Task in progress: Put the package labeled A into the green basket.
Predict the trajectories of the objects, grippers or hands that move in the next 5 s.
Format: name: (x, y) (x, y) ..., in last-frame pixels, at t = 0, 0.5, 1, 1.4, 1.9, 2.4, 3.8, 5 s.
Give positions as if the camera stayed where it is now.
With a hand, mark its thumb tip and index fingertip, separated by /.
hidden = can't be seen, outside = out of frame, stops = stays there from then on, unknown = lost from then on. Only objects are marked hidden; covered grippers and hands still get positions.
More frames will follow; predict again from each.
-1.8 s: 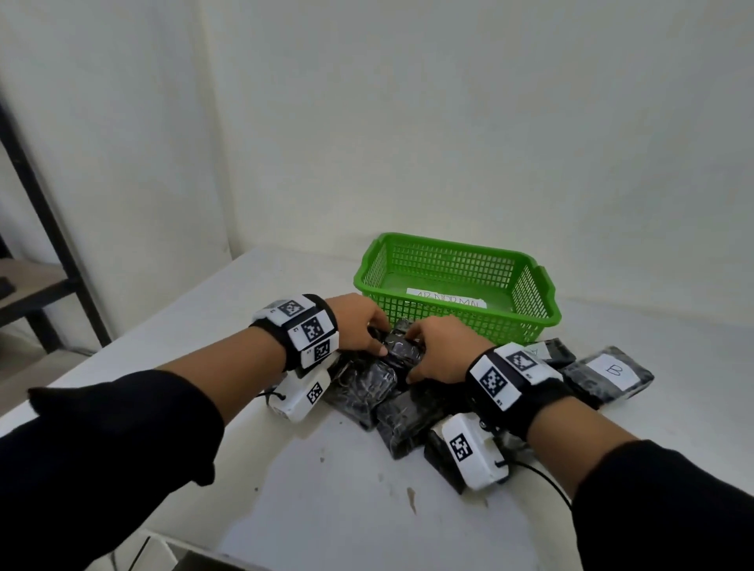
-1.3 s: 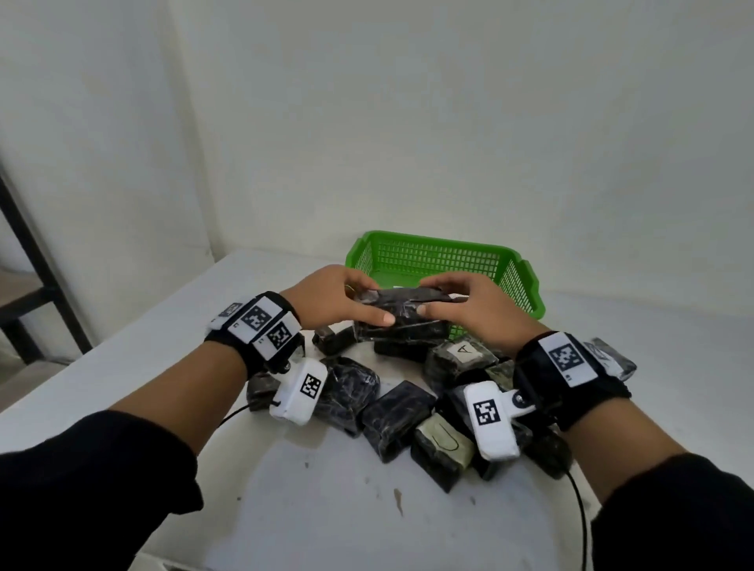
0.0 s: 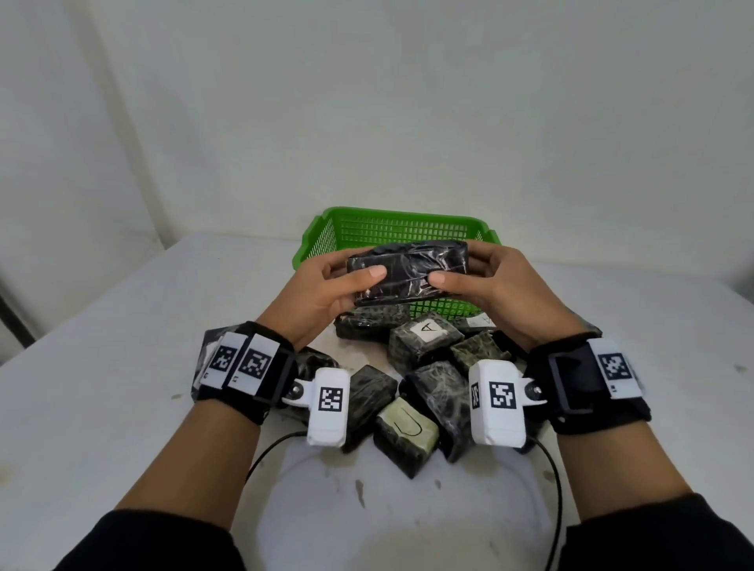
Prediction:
black wrapped package with blue A label: (408, 272) (416, 285) (415, 282) (413, 293) (410, 295) (401, 285) (407, 298) (402, 296)
left hand: (380, 279)/(385, 262) (399, 299)/(392, 265) (394, 315)/(391, 258) (392, 292)/(388, 269) (390, 301)/(389, 274) (385, 306)/(378, 254) (386, 303)/(381, 270) (380, 290)/(382, 275)
right hand: (427, 280)/(434, 254) (431, 286)/(436, 259) (444, 266)/(430, 272) (429, 292)/(427, 272) (433, 304)/(432, 265) (440, 272)/(429, 265) (423, 293)/(429, 268) (418, 301)/(431, 267)

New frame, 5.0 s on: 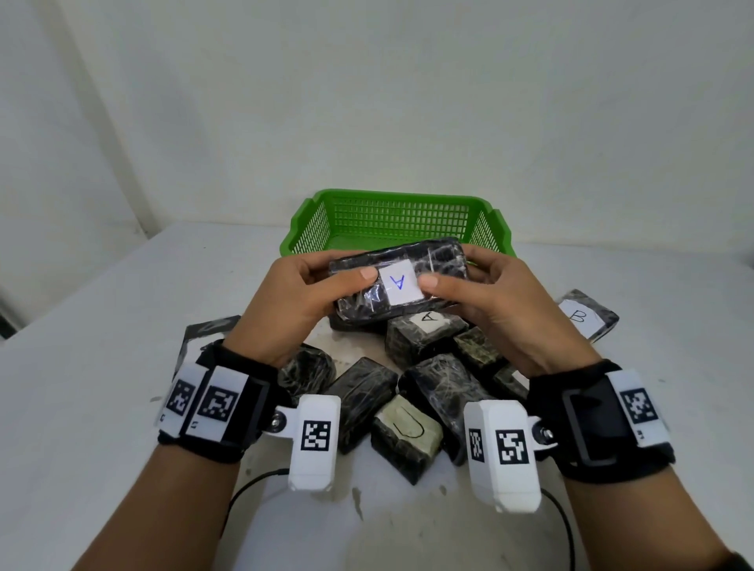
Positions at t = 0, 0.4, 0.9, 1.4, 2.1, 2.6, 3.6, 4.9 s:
black wrapped package with blue A label: (399, 283) (407, 277) (403, 254) (396, 277) (393, 279) (395, 290) (402, 283) (386, 256)
left hand: (374, 276)/(376, 259) (379, 294)/(380, 255) (386, 305)/(378, 242) (400, 283)/(385, 250) (388, 299)/(377, 247) (386, 276)/(378, 237) (396, 302)/(381, 249) (397, 300)/(349, 219)
right hand: (417, 287)/(431, 250) (453, 240)/(448, 222) (419, 273)/(389, 267) (406, 272)/(389, 261) (398, 291)/(397, 257) (395, 303)/(403, 241) (407, 276)/(408, 242) (416, 252)/(391, 264)

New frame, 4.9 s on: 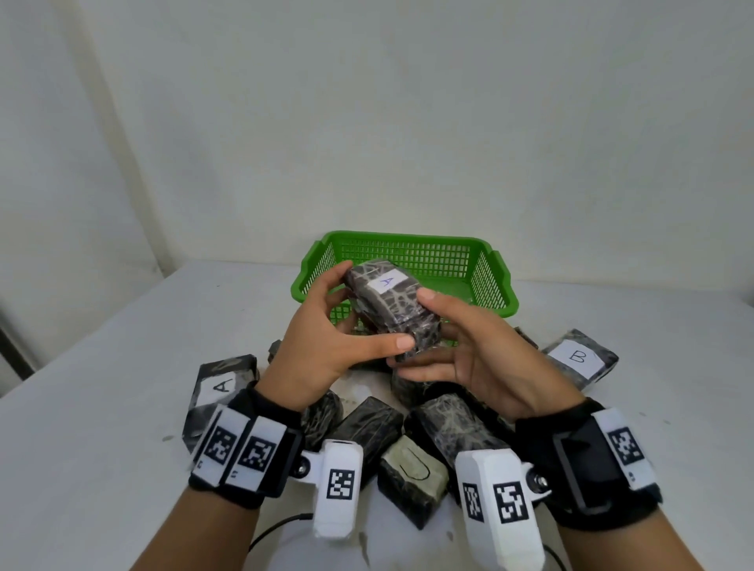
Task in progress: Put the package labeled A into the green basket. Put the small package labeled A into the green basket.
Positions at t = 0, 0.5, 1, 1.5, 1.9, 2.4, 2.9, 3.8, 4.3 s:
black wrapped package with blue A label: (392, 307) (396, 268) (387, 232) (369, 249) (360, 259) stops
left hand: (402, 345)/(357, 266) (362, 245)/(361, 252) (364, 218)/(356, 229) (330, 226)/(321, 228) (325, 254)/(319, 254) (327, 251)/(319, 251) (322, 225)/(307, 225) (289, 298)/(262, 255) (300, 351)/(277, 317)
right hand: (419, 300)/(396, 309) (422, 254)/(416, 260) (405, 221)/(408, 227) (376, 241)/(385, 252) (370, 252)/(380, 257) (368, 257)/(382, 262) (374, 210)/(391, 221) (282, 300)/(307, 236) (310, 345)/(297, 315)

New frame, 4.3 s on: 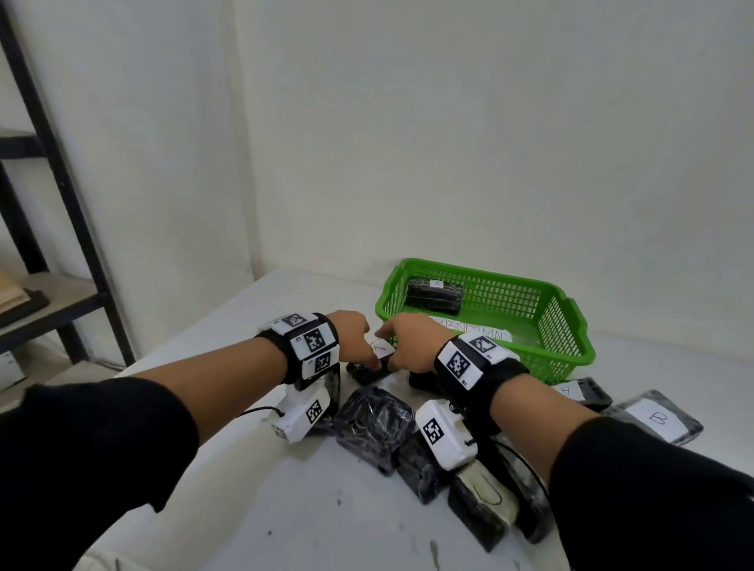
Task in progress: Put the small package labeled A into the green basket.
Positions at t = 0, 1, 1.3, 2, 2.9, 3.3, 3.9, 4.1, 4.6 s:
small dark package with red A label: (372, 363) (400, 327) (452, 319) (516, 343) (516, 332) (513, 342) (505, 340) stops
left hand: (381, 365)/(360, 330) (391, 332)/(398, 313) (449, 323)/(445, 309) (509, 344)/(514, 338) (506, 359)/(505, 313) (511, 373)/(515, 319) (503, 369)/(509, 319) stops
right hand: (391, 361)/(379, 331) (410, 332)/(413, 323) (455, 321)/(451, 311) (524, 334)/(523, 332) (541, 351)/(518, 336) (543, 337)/(527, 338) (531, 352)/(518, 335) (535, 350)/(525, 336) (526, 352)/(523, 331)

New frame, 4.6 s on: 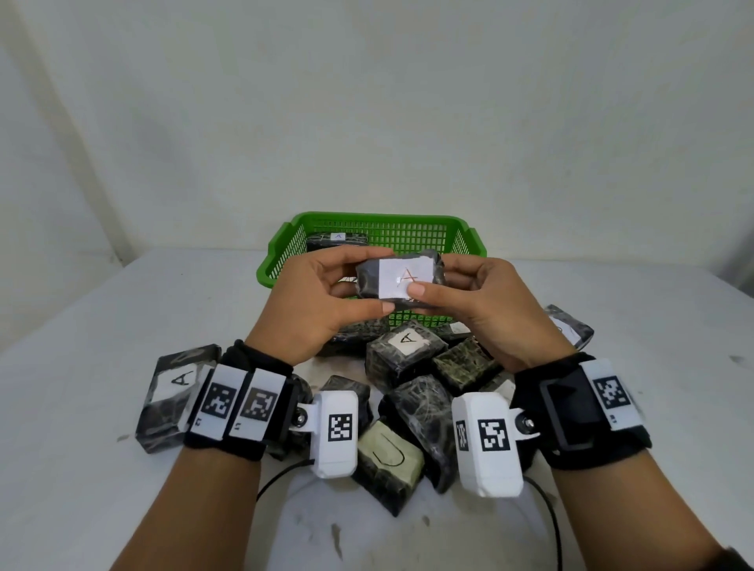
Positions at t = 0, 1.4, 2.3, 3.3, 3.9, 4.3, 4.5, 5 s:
small dark package with red A label: (401, 279) (392, 280) (399, 289) (412, 297) (406, 287) (398, 279) (389, 278) (404, 277)
left hand: (388, 312)/(385, 256) (387, 308)/(385, 260) (393, 319)/(394, 269) (402, 333)/(403, 268) (398, 323)/(393, 262) (401, 294)/(402, 246) (393, 293)/(388, 257) (403, 306)/(402, 257)
right hand: (411, 291)/(411, 269) (406, 294)/(401, 269) (409, 297)/(407, 271) (402, 294)/(403, 280) (413, 281)/(408, 275) (413, 283)/(420, 245) (419, 256)/(401, 256) (402, 275)/(390, 280)

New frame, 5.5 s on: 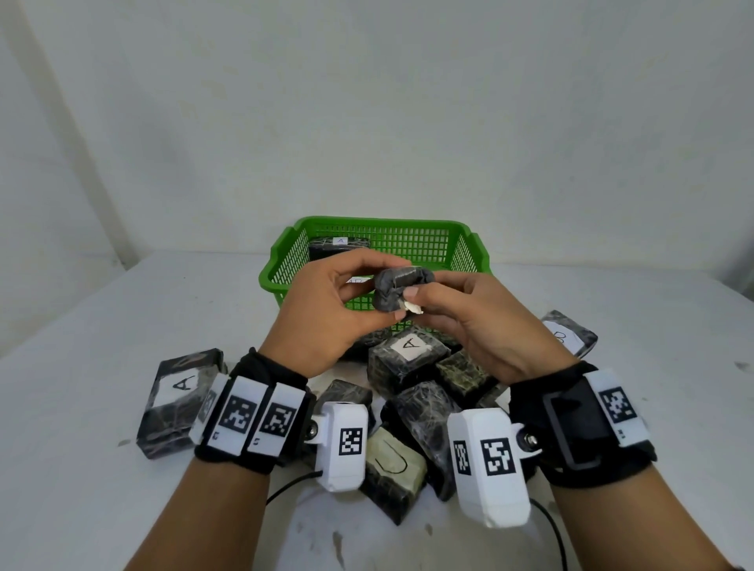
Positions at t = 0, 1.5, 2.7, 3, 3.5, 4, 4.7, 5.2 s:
small dark package with red A label: (402, 288) (404, 288) (393, 275) (395, 275) (397, 252) (406, 227) (394, 251) (390, 255)
left hand: (404, 317)/(403, 268) (405, 321)/(399, 271) (399, 295)/(387, 250) (390, 275)/(385, 229) (380, 244)/(367, 232) (329, 206)/(312, 216) (295, 247)/(286, 241) (294, 253)/(287, 245)
right hand: (408, 293)/(399, 286) (417, 279)/(395, 285) (417, 287)/(405, 268) (421, 274)/(420, 267) (417, 240)/(417, 238) (416, 217)/(418, 219) (399, 244)/(406, 246) (395, 253)/(407, 253)

